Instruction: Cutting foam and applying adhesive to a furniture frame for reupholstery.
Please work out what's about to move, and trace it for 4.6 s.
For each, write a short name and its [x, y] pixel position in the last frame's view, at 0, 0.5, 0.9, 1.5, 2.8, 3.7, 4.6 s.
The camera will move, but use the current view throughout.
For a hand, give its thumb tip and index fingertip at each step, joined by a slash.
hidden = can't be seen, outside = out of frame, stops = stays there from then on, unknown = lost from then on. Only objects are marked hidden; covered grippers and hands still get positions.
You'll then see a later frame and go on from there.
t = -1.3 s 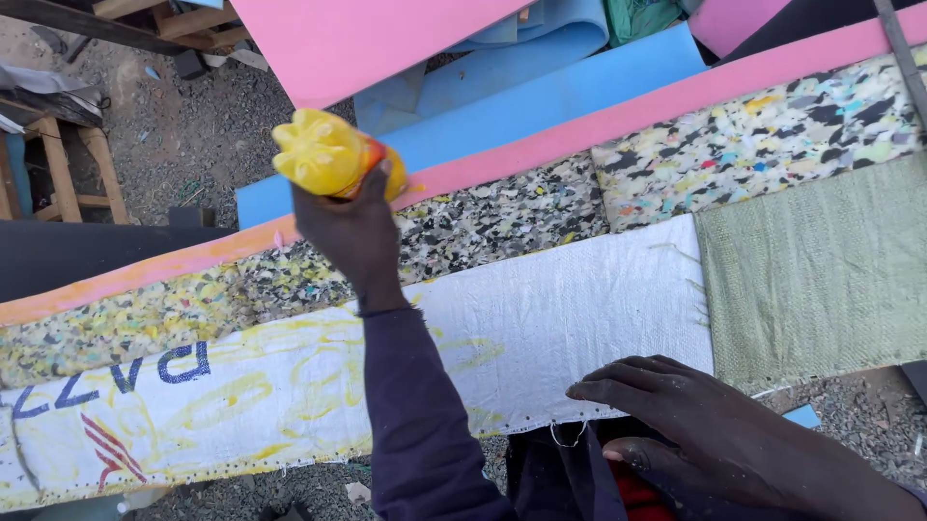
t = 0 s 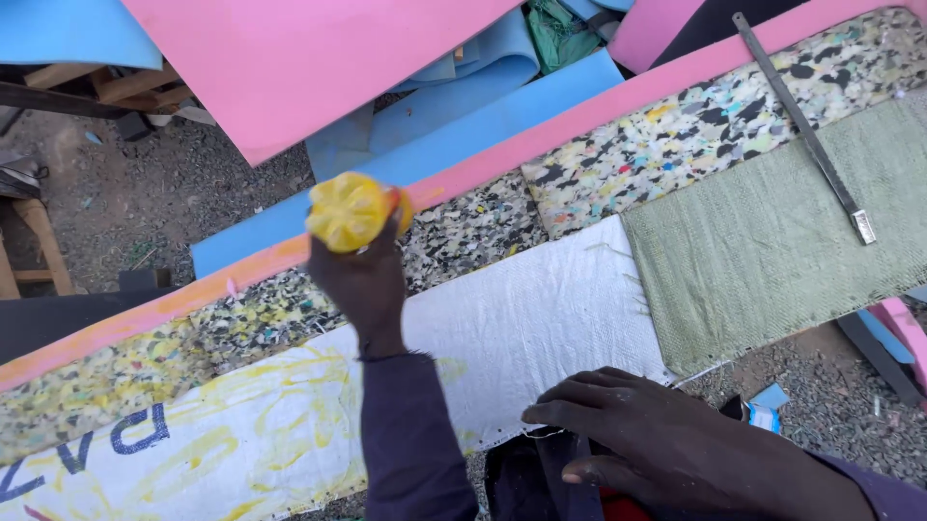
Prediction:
yellow plastic glue bottle: [358, 214] [394, 203] [323, 189] [404, 159] [450, 170] [458, 275] [468, 269]
left hand: [388, 212]/[343, 207] [417, 204]/[378, 194] [364, 180]/[318, 173] [441, 166]/[399, 151] [481, 175]/[450, 153] [472, 267]/[444, 259] [458, 287]/[433, 278]
right hand: [562, 471]/[525, 419] [570, 467]/[532, 414] [622, 426]/[594, 377] [655, 421]/[622, 368] [653, 445]/[620, 388] [618, 443]/[585, 393] [599, 460]/[561, 412]

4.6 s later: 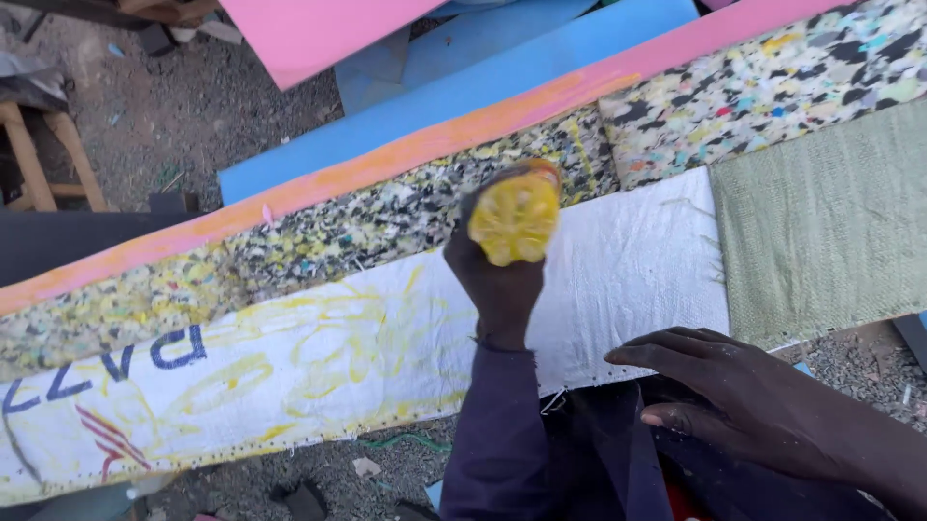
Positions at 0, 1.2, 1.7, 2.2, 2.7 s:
yellow plastic glue bottle: [519, 211] [265, 222] [400, 279] [598, 262] [787, 216]
left hand: [506, 231]/[480, 219] [315, 203]/[265, 212] [424, 277]/[379, 275] [624, 313]/[587, 255] [482, 332]/[479, 296]
right hand: [651, 421]/[610, 368] [641, 409]/[602, 357] [642, 386]/[609, 338] [604, 321]/[621, 239] [718, 240]/[760, 184]

